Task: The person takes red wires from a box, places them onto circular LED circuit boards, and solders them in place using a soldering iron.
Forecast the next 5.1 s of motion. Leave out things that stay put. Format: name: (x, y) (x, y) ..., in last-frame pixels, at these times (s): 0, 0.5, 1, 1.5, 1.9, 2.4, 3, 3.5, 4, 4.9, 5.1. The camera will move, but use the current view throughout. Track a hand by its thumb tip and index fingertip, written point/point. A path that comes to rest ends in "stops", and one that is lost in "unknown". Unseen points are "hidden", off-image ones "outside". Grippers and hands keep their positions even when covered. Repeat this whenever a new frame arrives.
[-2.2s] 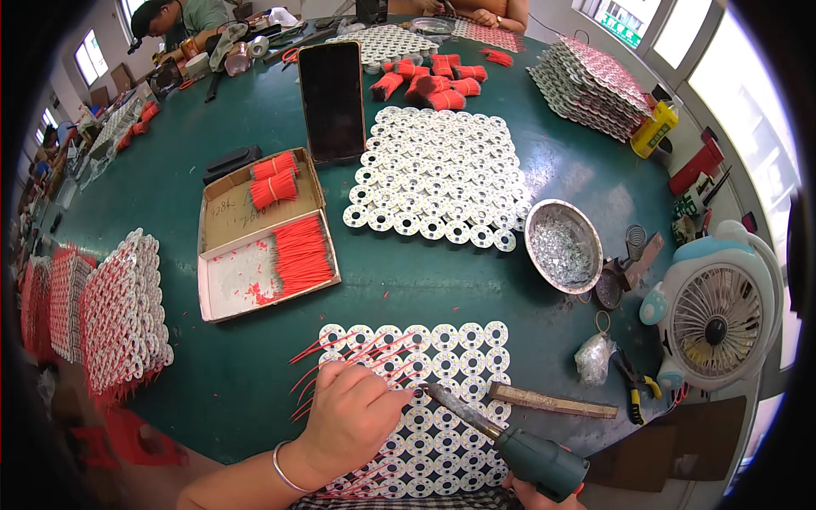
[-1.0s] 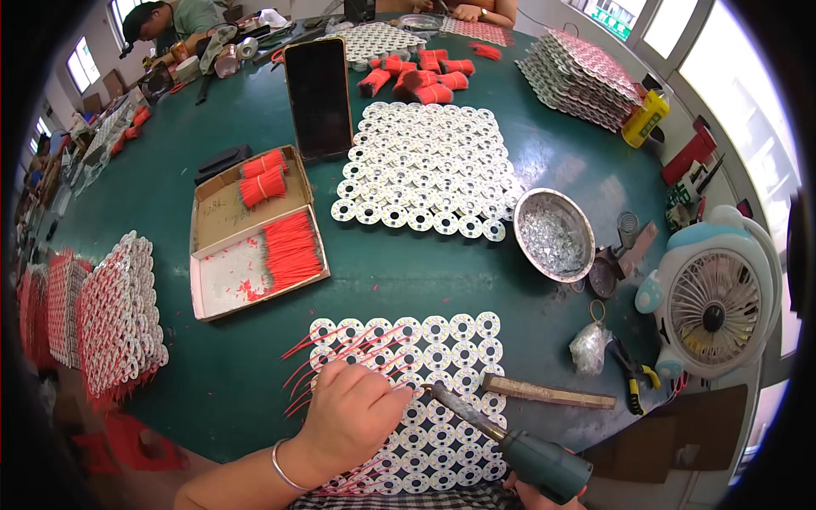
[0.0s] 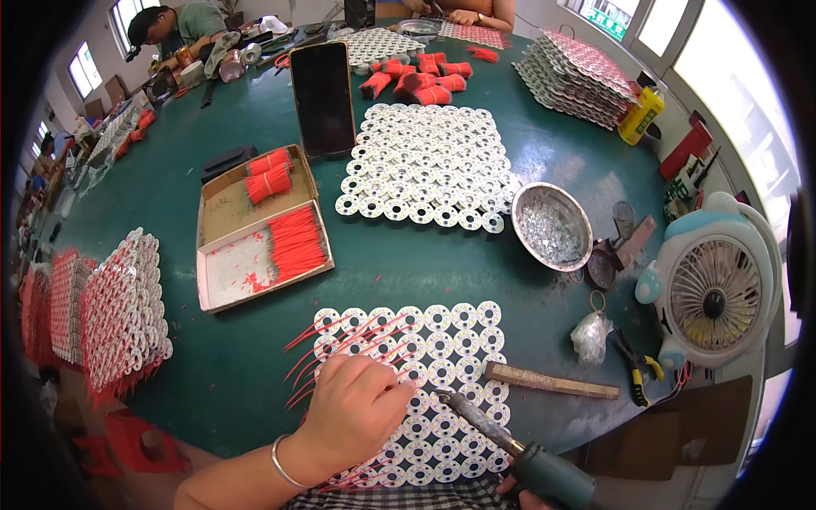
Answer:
green soldering gun: (541, 468) (524, 470) (528, 469) (595, 413) (593, 413) (590, 410) (584, 432) (537, 480) (529, 479) (534, 485) (534, 485)
small bunch of red wires: hidden hidden hidden hidden (311, 234) (275, 245) (399, 417) (414, 419) (414, 419) (413, 432) (415, 435)
left hand: (397, 400)/(410, 391) (396, 416)/(404, 405) (396, 414)/(402, 405) (320, 294)/(319, 286) (309, 242)/(304, 237) (283, 267)/(287, 251) (375, 417)/(391, 405) (397, 427)/(403, 421) (396, 428)/(403, 420) (395, 441)/(401, 438) (396, 442)/(400, 439)
right hand: (494, 496)/(504, 467) (484, 497)/(500, 460) (486, 494)/(498, 462) (580, 442)/(565, 410) (576, 445)/(565, 409) (577, 443)/(575, 402) (568, 467)/(559, 426) (510, 499)/(517, 469) (502, 498)/(513, 464) (509, 503)/(519, 473) (506, 503)/(513, 474)

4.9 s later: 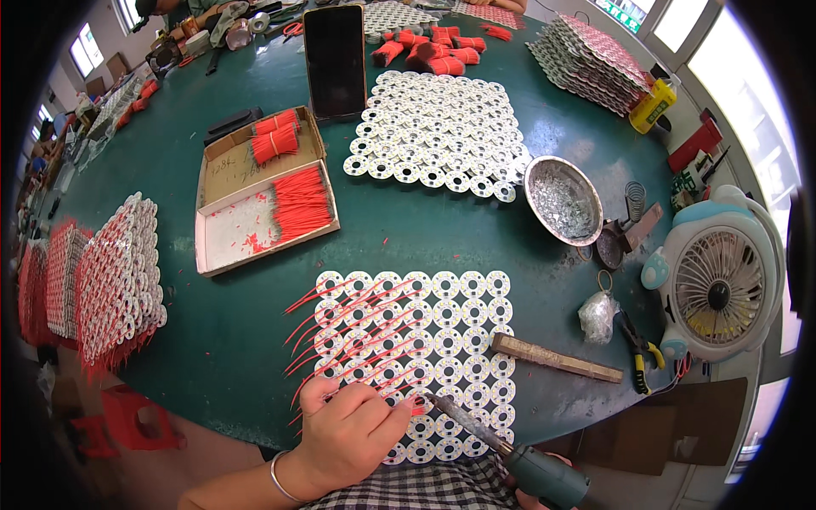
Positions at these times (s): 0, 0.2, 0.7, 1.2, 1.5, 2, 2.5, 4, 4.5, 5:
green soldering gun: (533, 469) (533, 469) (526, 470) (543, 473) (537, 473) (546, 472) (533, 480) (538, 449) (540, 489) (513, 489)
panel of round white LED boards: (416, 366) (416, 366) (416, 366) (416, 366) (416, 366) (416, 366) (416, 366) (390, 381) (381, 381) (381, 381)
small bunch of red wires: (416, 407) (418, 410) (416, 411) (422, 417) (421, 417) (423, 416) (416, 431) (373, 443) (384, 455) (385, 450)
left hand: (397, 416)/(403, 413) (397, 417)/(402, 414) (395, 418)/(403, 413) (403, 422)/(408, 413) (405, 424)/(408, 414) (407, 422)/(408, 413) (395, 438)/(402, 433) (357, 444)/(365, 441) (362, 462)/(372, 458) (370, 459)/(374, 452)
right hand: (507, 487)/(519, 456) (504, 486)/(513, 456) (502, 485)/(511, 453) (514, 486)/(520, 463) (508, 487)/(515, 463) (504, 493)/(510, 469) (507, 493)/(514, 470) (512, 488)/(514, 427) (515, 507)/(513, 477) (488, 506)/(496, 476)

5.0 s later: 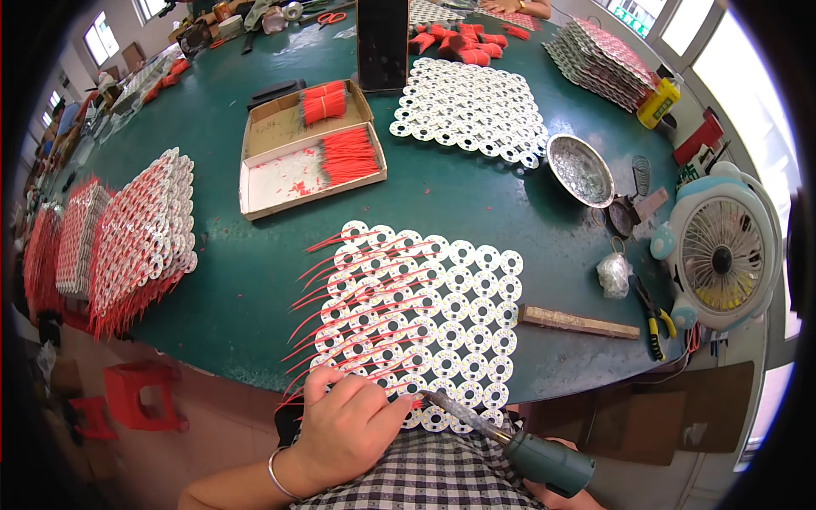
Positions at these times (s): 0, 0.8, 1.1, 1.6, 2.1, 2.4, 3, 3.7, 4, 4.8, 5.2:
green soldering gun: (537, 456) (569, 456) (549, 465) (536, 461) (540, 459) (558, 458) (537, 470) (582, 409) (596, 404) (544, 430) (557, 433)
small bunch of red wires: (416, 403) (409, 412) (410, 423) (406, 415) (405, 416) (406, 415) (407, 418) (370, 408) (438, 343) (446, 344) (444, 349)
left hand: (399, 414)/(405, 405) (393, 414)/(401, 406) (385, 432)/(396, 429) (386, 428)/(397, 417) (387, 428)/(395, 416) (391, 430)/(398, 420) (392, 434)/(398, 423) (364, 412)/(371, 407) (412, 353)/(425, 345) (425, 353)/(436, 344) (418, 353)/(436, 348)
right hand: (512, 476)/(520, 442) (523, 483)/(526, 457) (523, 483)/(528, 456) (516, 479)/(523, 447) (514, 481)/(520, 448) (525, 482)/(529, 458) (517, 487)/(524, 454) (562, 431)/(546, 410) (569, 429)/(555, 404) (515, 446)/(527, 415) (521, 448)/(535, 412)

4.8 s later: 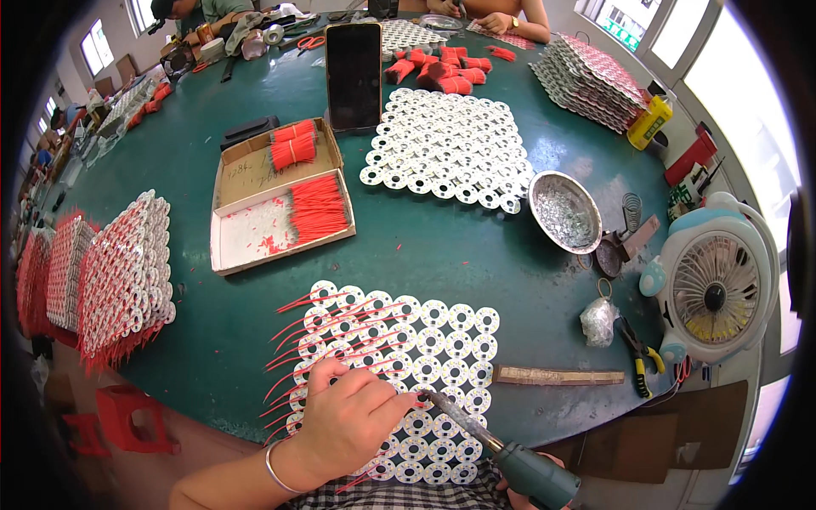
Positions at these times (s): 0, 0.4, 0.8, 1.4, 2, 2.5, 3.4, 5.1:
green soldering gun: (524, 469) (537, 472) (533, 474) (520, 478) (526, 482) (517, 483) (528, 487) (541, 489)
small bunch of red wires: (420, 399) (418, 403) (418, 408) (419, 409) (411, 420) (412, 419) (420, 429) hidden
left hand: (398, 408)/(409, 399) (393, 406)/(410, 403) (397, 409)/(410, 406) (399, 414)/(408, 410) (392, 431)/(404, 424) (394, 432)/(404, 424) (402, 442)/(413, 432) (392, 453)/(400, 445)
right hand: (496, 484)/(507, 456) (501, 487)/(515, 454) (503, 489)/(517, 460) (495, 496)/(513, 462) (495, 493)/(509, 465) (492, 494)/(504, 466) (499, 500)/(513, 474) (504, 498)/(512, 471)

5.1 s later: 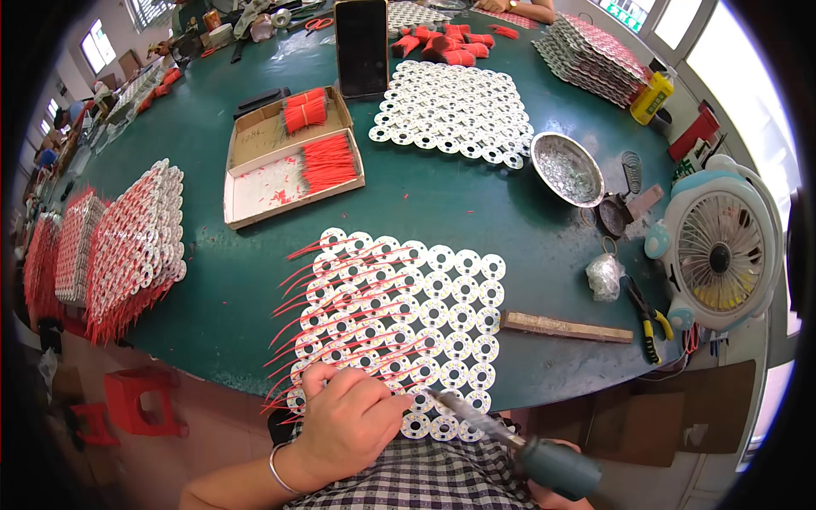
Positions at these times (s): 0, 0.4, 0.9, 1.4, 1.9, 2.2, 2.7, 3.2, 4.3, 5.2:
green soldering gun: (549, 463) (578, 406) (570, 405) (566, 408) (567, 411) (564, 412) (569, 415) (577, 418) (576, 425) (561, 468)
small bunch of red wires: hidden hidden hidden hidden hidden (336, 158) (331, 144) (274, 126) (236, 163) (420, 411)
left hand: (398, 416)/(406, 406) (355, 284)/(362, 270) (335, 167)/(331, 157) (334, 164)/(333, 162) (327, 158)/(330, 157) (327, 158)/(331, 156) (332, 149)/(334, 145) (280, 120)/(281, 116) (245, 172)/(255, 171) (393, 425)/(406, 409)
right hand: (512, 472)/(520, 443) (548, 432)/(537, 412) (540, 425)/(533, 430) (537, 432)/(528, 409) (539, 433)/(531, 410) (537, 434)/(527, 411) (552, 440)/(534, 410) (548, 447)/(542, 408) (559, 451)/(537, 418) (519, 487)/(528, 463)

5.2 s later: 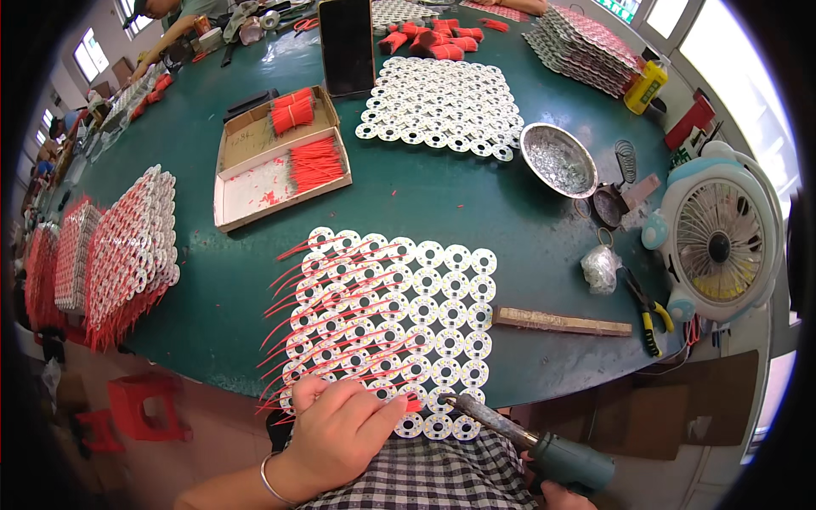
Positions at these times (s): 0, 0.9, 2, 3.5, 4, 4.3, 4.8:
green soldering gun: (562, 460) (552, 466) (561, 465) (548, 471) (540, 470) (551, 468) (557, 467)
small bunch of red wires: (411, 404) (407, 422) (412, 418) (401, 431) (402, 431) (401, 431) (407, 441)
left hand: (384, 419)/(396, 401) (383, 433)/(396, 419) (384, 427)/(400, 417) (381, 437)/(389, 427) (379, 436)/(392, 428) (378, 436)/(391, 429) (382, 442)/(396, 435)

